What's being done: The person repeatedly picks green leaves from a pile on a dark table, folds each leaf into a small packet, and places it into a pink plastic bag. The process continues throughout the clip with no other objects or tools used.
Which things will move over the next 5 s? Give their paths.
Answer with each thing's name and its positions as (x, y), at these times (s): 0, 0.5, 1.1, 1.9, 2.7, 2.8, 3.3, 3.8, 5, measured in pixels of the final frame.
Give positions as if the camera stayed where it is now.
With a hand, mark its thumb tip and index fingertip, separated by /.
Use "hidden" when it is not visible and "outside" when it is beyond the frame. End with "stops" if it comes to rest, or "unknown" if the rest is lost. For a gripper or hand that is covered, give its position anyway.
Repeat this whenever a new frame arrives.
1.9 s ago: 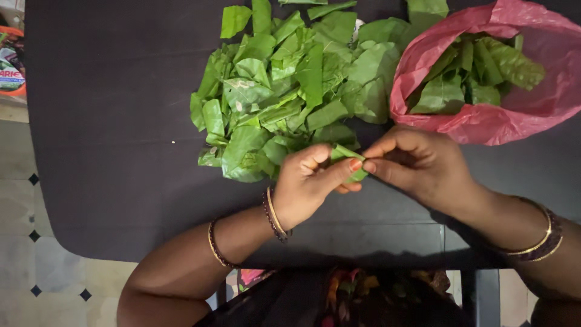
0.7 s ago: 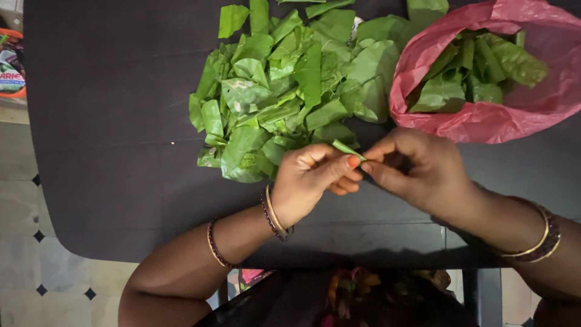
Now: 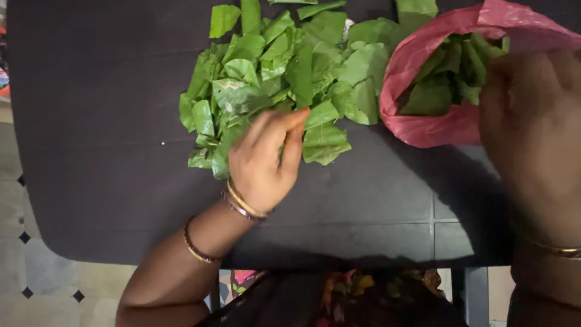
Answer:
small green leaf piece: (391, 117) (465, 71) (465, 71) (465, 71) (465, 71) (465, 71) (465, 71) (465, 71) hidden
green leaf piece: (321, 114) (330, 128) (346, 182) (346, 178) (343, 164) (340, 164) (343, 161) (339, 159) (471, 72)
glossy dark green leaf: (325, 143) (325, 143) (325, 143) (325, 143) (325, 143) (325, 143) (325, 143) (325, 143) (347, 144)
left hand: (297, 129)/(302, 113) (320, 139)/(311, 131) (342, 166)/(333, 171) (347, 180)/(345, 176) (342, 169)/(343, 171) (339, 167)/(342, 170) (341, 163)/(343, 170) (340, 165)/(348, 167) (319, 143)/(321, 128)
right hand: (499, 97)/(495, 93) (413, 142)/(419, 128) (360, 177)/(353, 161) (363, 173)/(354, 159) (362, 167)/(358, 156) (361, 169)/(362, 156) (362, 170)/(360, 157) (363, 173)/(359, 159) (376, 171)/(384, 145)

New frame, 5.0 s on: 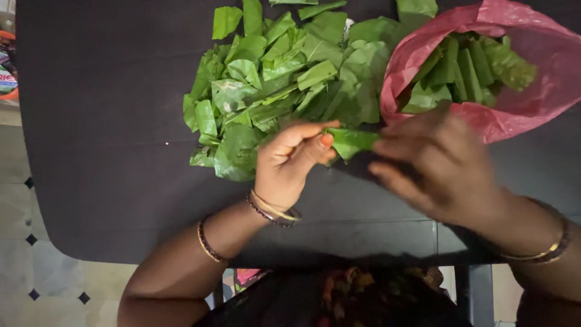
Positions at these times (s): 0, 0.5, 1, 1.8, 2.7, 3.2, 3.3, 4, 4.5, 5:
glossy dark green leaf: (350, 142) (344, 161) (337, 164) (333, 159) (332, 163) (363, 147) (375, 139) (474, 74) stops
long light green leaf: (275, 107) (275, 107) (275, 107) (275, 107) (275, 107) (275, 107) (275, 107) (318, 130) (351, 147) (351, 163)
left hand: (323, 142)/(325, 127) (352, 178)/(343, 138) (349, 178)/(350, 164) (346, 166)/(351, 165) (344, 168)/(351, 153) (352, 176)/(349, 127) (347, 166)/(345, 123) (305, 113)/(301, 101) (334, 156)/(330, 148) (349, 176)/(352, 145)
right hand: (379, 170)/(387, 144) (369, 170)/(365, 150) (368, 168)/(364, 157) (366, 177)/(362, 157) (367, 176)/(363, 159) (395, 172)/(391, 159) (458, 122)/(474, 132) (410, 127)/(419, 121) (367, 160)/(354, 148) (378, 164)/(370, 136)

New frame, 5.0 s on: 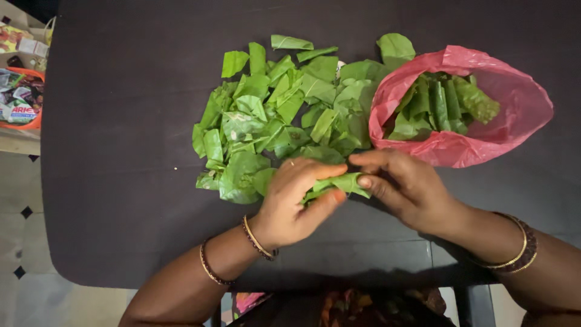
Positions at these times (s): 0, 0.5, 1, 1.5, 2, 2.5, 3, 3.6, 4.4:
long light green leaf: (340, 184) (333, 185) (324, 189) (333, 193) (341, 201) (348, 203) (340, 204) (339, 203) (333, 192)
left hand: (339, 195)/(340, 168) (335, 196)/(333, 155) (335, 196)/(330, 161) (335, 205)/(336, 183) (346, 204)/(339, 200) (344, 204)/(343, 201) (343, 199)/(343, 194) stops
right hand: (363, 184)/(355, 161) (357, 197)/(350, 181) (343, 211)/(340, 188) (359, 191)/(356, 179) (360, 195)/(359, 182) (356, 198)/(354, 180) (365, 202)/(350, 184) (362, 203)/(357, 190) (359, 202)/(353, 192)

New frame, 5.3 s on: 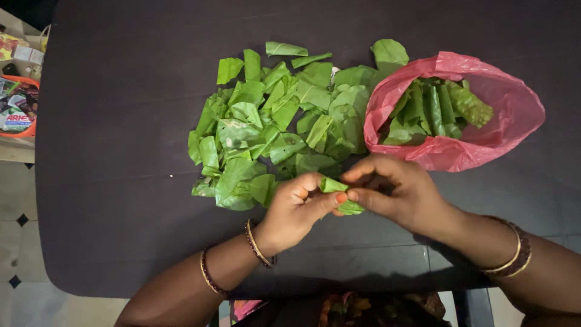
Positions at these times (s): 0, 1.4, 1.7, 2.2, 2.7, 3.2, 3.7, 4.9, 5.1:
long light green leaf: (339, 193) (334, 190) (331, 186) (379, 151) (431, 112) (431, 112) hidden hidden hidden
narrow folded green leaf: hidden hidden hidden (329, 192) (329, 192) (329, 192) (402, 104) hidden hidden
crinkled light green leaf: hidden hidden hidden hidden hidden hidden (330, 171) (434, 100) (437, 96)
left hand: (337, 199)/(337, 197) (339, 202)/(343, 189) (335, 194)/(343, 186) (311, 170)/(318, 154) (312, 176)/(320, 142) (317, 178)/(324, 161) (319, 164)/(307, 151) (329, 184)/(327, 175) (324, 184)/(325, 172)
right hand: (353, 197)/(349, 182) (357, 198)/(359, 185) (357, 211)/(351, 194) (440, 120)/(441, 119) (383, 179)/(378, 163) (356, 189)/(345, 173) (416, 127)/(420, 118) (451, 108)/(452, 107) (447, 124)/(446, 112)

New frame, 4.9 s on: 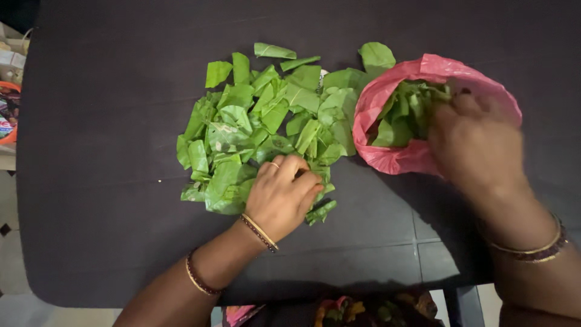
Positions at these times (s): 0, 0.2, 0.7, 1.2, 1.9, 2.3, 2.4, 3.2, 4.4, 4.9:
crinkled light green leaf: (423, 107) (426, 103) (433, 114) stops
dull green leaf: hidden hidden hidden (323, 186) (322, 202) (330, 206) (331, 206) (332, 204) (328, 202) (326, 202)
left hand: (320, 190)/(318, 181) (315, 190)/(315, 178) (309, 200)/(311, 185) (326, 194)/(324, 180) (332, 215)/(331, 196) (334, 200)/(338, 193) (334, 200)/(336, 195) (331, 197)/(335, 196) (330, 202)/(332, 198) (327, 195)/(333, 196)
right hand: (440, 114)/(441, 114) (436, 131)/(434, 119) (342, 205)/(323, 189) (334, 204)/(329, 175) (352, 203)/(349, 191) (348, 201)/(341, 186) (349, 200)/(342, 184) (346, 198)/(341, 184) (348, 197)/(340, 186) (346, 205)/(340, 192)

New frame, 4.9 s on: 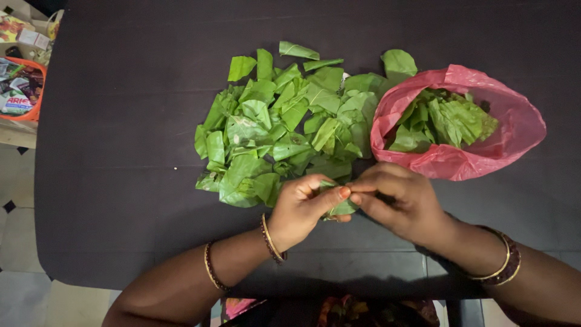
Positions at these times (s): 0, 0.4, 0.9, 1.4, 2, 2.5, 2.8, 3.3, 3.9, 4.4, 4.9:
dull green leaf: (339, 199) (340, 197) (341, 193) (336, 188) (334, 183) (334, 181) (342, 181) hidden hidden hidden hidden
broad pale green leaf: (330, 167) (330, 167) (330, 167) (330, 167) (330, 167) (330, 167) (330, 167) (330, 167) (330, 172) (347, 209) (343, 217)
left hand: (340, 193)/(345, 194) (341, 195)/(345, 194) (339, 193)/(345, 190) (340, 187)/(340, 195) (342, 189)/(344, 193) (341, 189)/(346, 192) (338, 188)/(345, 185) (338, 188)/(346, 178) (326, 188)/(323, 161) (342, 207)/(335, 191) (344, 205)/(344, 196)
right hand: (359, 202)/(354, 189) (357, 194)/(355, 187) (358, 197)/(358, 186) (357, 207)/(356, 195) (358, 200)/(356, 191) (358, 197)/(358, 184) (360, 191)/(350, 177) (425, 159)/(437, 156) (445, 121)/(448, 125) (360, 208)/(354, 189) (361, 201)/(360, 189)

